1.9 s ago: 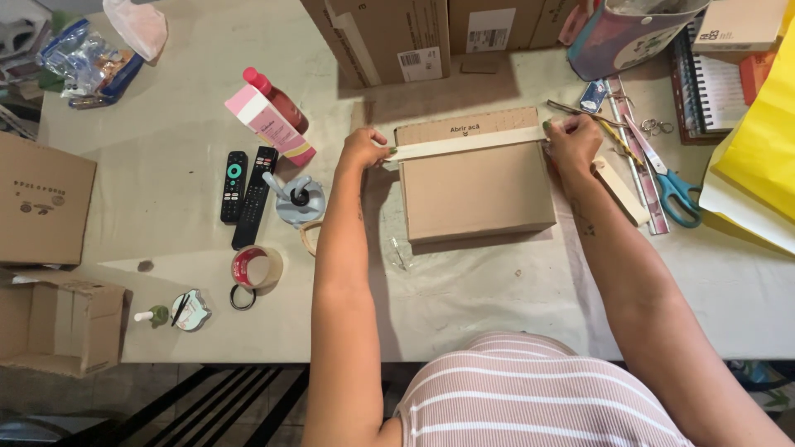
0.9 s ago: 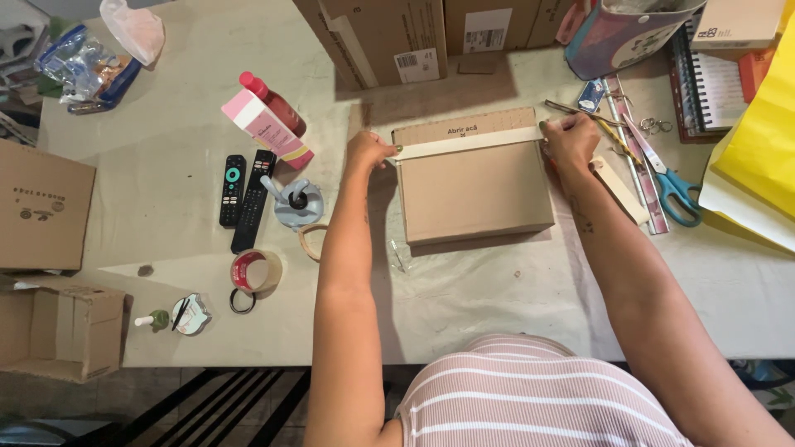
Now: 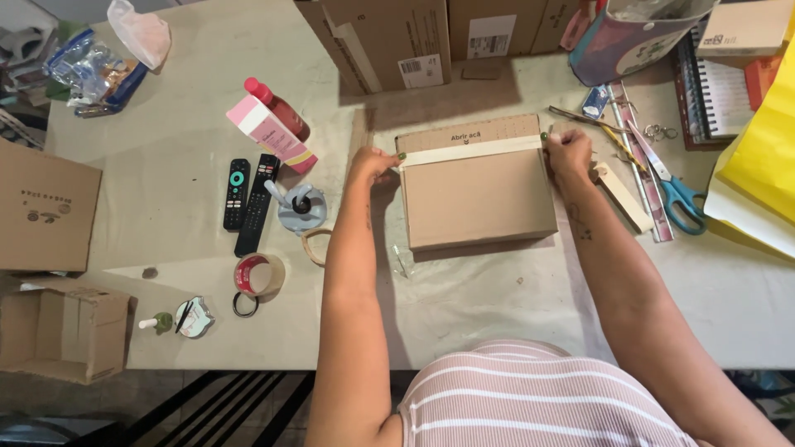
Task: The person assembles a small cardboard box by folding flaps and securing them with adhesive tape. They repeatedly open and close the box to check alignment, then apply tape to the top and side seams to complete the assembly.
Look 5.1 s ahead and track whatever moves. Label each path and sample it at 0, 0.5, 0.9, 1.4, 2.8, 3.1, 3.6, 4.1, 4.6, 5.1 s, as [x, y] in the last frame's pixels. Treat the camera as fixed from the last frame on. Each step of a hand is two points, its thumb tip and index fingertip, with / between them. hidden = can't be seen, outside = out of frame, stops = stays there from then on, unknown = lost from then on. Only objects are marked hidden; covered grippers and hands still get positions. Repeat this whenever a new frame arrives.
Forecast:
small shallow cardboard box: [476, 185] [477, 185] [480, 181] [473, 185] [474, 170] [476, 174] [470, 178] [473, 175] [467, 174] [503, 104]
left hand: [402, 162]/[393, 164] [409, 160]/[388, 164] [420, 158]/[416, 151] [424, 167]/[400, 158] [463, 205]/[456, 209] [463, 203]/[463, 207] [444, 242]/[432, 233] [449, 228]/[439, 215] [461, 212]/[455, 208] [412, 158]/[365, 100]
right hand: [545, 138]/[553, 141] [545, 144]/[549, 150] [545, 144]/[547, 124] [518, 153]/[527, 144] [499, 209]/[506, 201] [496, 226]/[497, 222] [504, 217]/[512, 210] [497, 218]/[507, 215] [482, 218]/[495, 207] [575, 124]/[580, 100]

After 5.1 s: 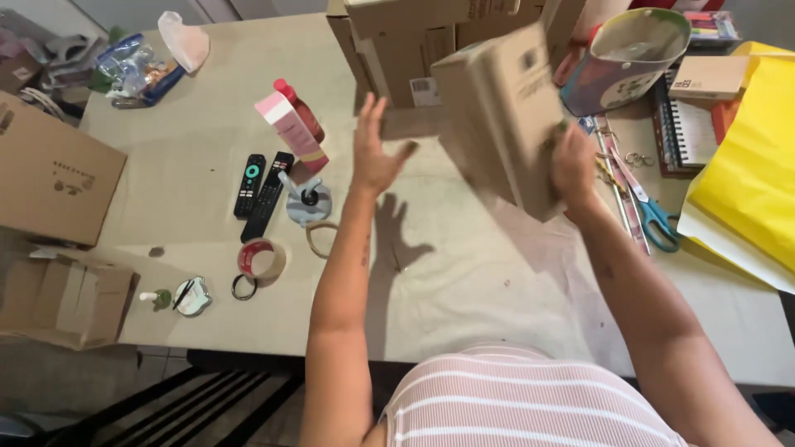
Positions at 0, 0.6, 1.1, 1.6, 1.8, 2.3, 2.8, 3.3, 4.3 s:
small shallow cardboard box: [503, 122] [468, 179] [466, 188] [469, 194] [469, 189] [470, 191] [473, 196] [481, 149] [487, 154]
long masking tape strip: hidden [474, 151] [456, 158] [462, 162] [462, 159] [468, 160] [468, 167] [481, 126] [485, 134]
left hand: [422, 143]/[385, 96] [433, 148]/[408, 144] [403, 155]/[401, 174] [421, 162]/[404, 174] [417, 154]/[409, 171] [422, 160]/[407, 175] [405, 176]/[402, 169] [411, 154]/[396, 130] [412, 157]/[409, 142]
right hand: [565, 141]/[570, 121] [521, 124]/[524, 106] [425, 192]/[444, 159] [463, 190]/[482, 160] [461, 179]/[491, 150] [467, 183]/[486, 155] [527, 164]/[522, 169] [561, 106]/[550, 115] [564, 115]/[560, 125]

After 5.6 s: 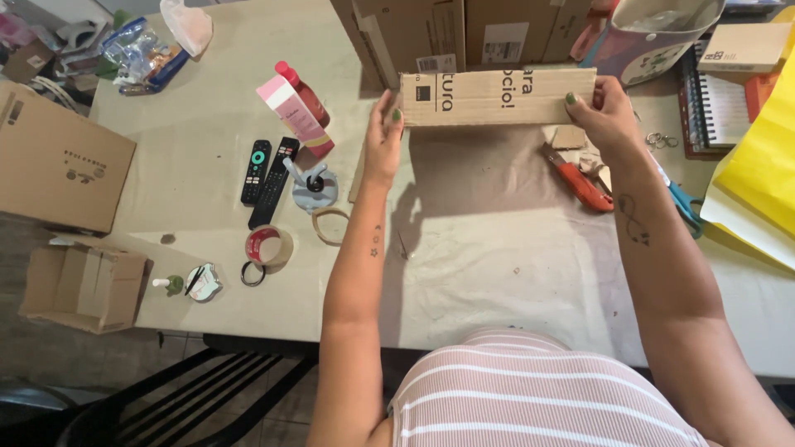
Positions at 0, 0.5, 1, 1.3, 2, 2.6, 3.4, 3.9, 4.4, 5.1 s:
small shallow cardboard box: [497, 99] [490, 115] [493, 118] [495, 112] [497, 120] [486, 98] [465, 155] [510, 126] stops
masking tape roll: hidden hidden hidden hidden hidden hidden [599, 178] [619, 181] [592, 117] [568, 123]
left hand: [400, 114]/[387, 92] [413, 163]/[407, 129] [394, 150]/[393, 131] [411, 143]/[395, 128] [433, 211]/[436, 182] [388, 161]/[407, 134] [431, 223]/[430, 216] [459, 190]/[458, 179] [556, 138]/[536, 102] [479, 150]/[498, 99]
right hand: [571, 97]/[579, 88] [584, 124]/[582, 119] [571, 161]/[561, 145] [565, 168]/[557, 158] [576, 94]/[569, 108] [549, 115]/[556, 112] [596, 188]/[611, 181] [618, 209]/[633, 190] [591, 143]/[605, 114] [566, 155]/[568, 118]

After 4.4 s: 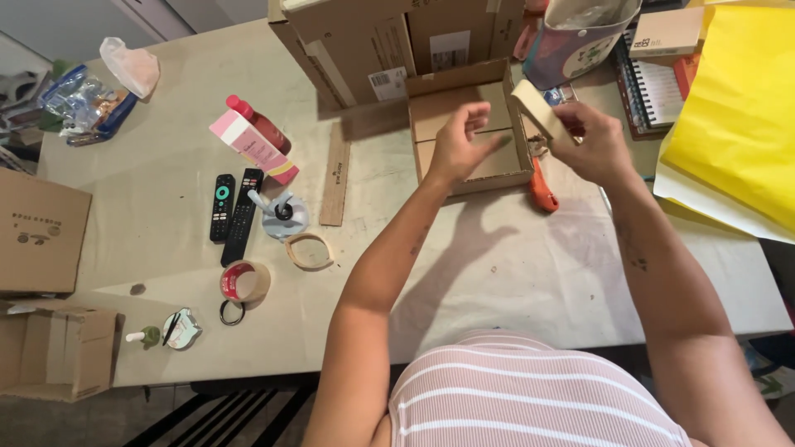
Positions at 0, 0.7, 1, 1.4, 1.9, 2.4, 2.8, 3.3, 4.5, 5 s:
masking tape roll: [542, 114] [521, 122] [504, 129] [509, 123] [501, 128] [493, 123] [526, 141] [536, 183] [514, 146] [533, 133]
short masking tape piece: hidden hidden hidden hidden hidden hidden [478, 121] [470, 126] [500, 138] [501, 127]
left hand: [510, 139]/[487, 106] [440, 158]/[450, 108] [507, 167]/[485, 81] [511, 169]/[510, 127] [496, 127]/[496, 128] [479, 109]/[489, 114] [449, 103]/[455, 107] [481, 121]/[471, 104] [496, 151]/[491, 151] [518, 113]/[511, 113]
right hand: [544, 140]/[553, 110] [522, 154]/[519, 119] [517, 148]/[493, 133] [519, 132]/[500, 117] [502, 135]/[496, 113] [500, 141]/[508, 91] [527, 153]/[503, 94] [505, 147]/[487, 137] [515, 153]/[507, 134] [526, 121]/[523, 119]

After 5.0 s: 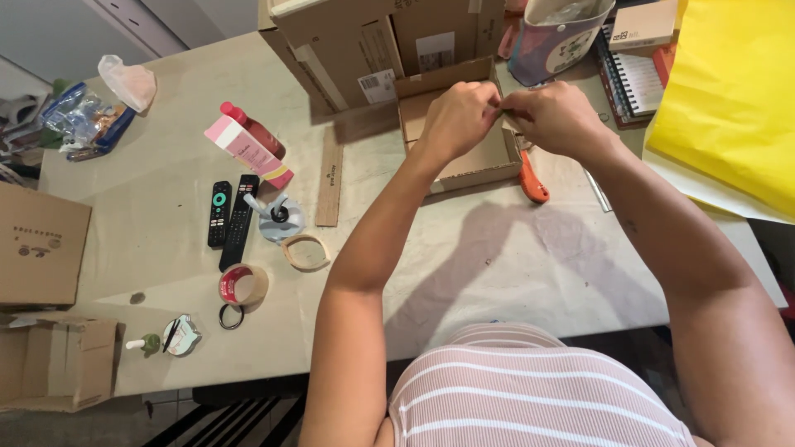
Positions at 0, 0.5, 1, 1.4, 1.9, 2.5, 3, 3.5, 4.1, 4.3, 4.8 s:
small shallow cardboard box: [457, 127] [457, 127] [457, 127] [457, 127] [455, 130] [464, 162] [461, 162] [431, 155] [413, 164] [438, 163] [427, 105]
masking tape roll: [517, 128] [527, 132] [559, 173] stops
short masking tape piece: [484, 122] [484, 108] [483, 92] [473, 126] [487, 138] [457, 145] [442, 129] [459, 126] [492, 121] [522, 109] [525, 56]
left hand: [500, 108]/[494, 108] [517, 118]/[508, 118] [465, 124]/[492, 74] [427, 130]/[421, 57] [419, 172]/[408, 177] [382, 172]/[389, 176] [384, 178]/[383, 174] [391, 201]/[382, 188] [492, 212]/[475, 183] [470, 217]/[460, 193] [411, 175]/[426, 173]
right hand: [509, 115]/[505, 113] [533, 120]/[507, 126] [518, 132]/[519, 99] [478, 139]/[482, 136] [495, 137]/[497, 127] [457, 144]/[459, 139] [451, 128]/[448, 124] [457, 131]/[465, 119] [463, 157]/[495, 130] [489, 141]/[514, 114] [506, 100]/[519, 52]

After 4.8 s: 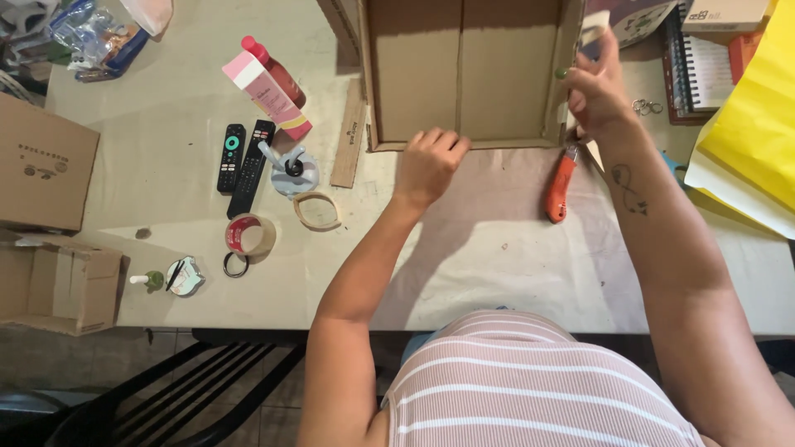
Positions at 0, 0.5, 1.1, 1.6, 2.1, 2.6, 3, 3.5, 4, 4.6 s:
small shallow cardboard box: [470, 68] [472, 68] [488, 64] [516, 55] [494, 69] [509, 170] [511, 179] stops
short masking tape piece: [595, 25] [606, 14] [621, 16] [626, 48] [606, 74] [510, 97] [478, 113] [457, 120] stops
left hand: [440, 146]/[457, 146] [442, 140]/[461, 141] [392, 115]/[388, 102] [427, 144]/[414, 97] [409, 114]/[390, 104] [437, 121]/[450, 108] [429, 107]/[441, 96] [447, 119]/[447, 115] [438, 117]/[431, 121] [440, 125]/[435, 126]
right hand: [562, 75]/[588, 19] [573, 67]/[595, 7] [581, 85]/[599, 17] [611, 48]/[605, 61] [581, 84]/[592, 78] [521, 97]/[510, 96] [485, 111]/[495, 108] [469, 122]/[472, 118] [460, 115]/[471, 114] [466, 120]/[474, 116]

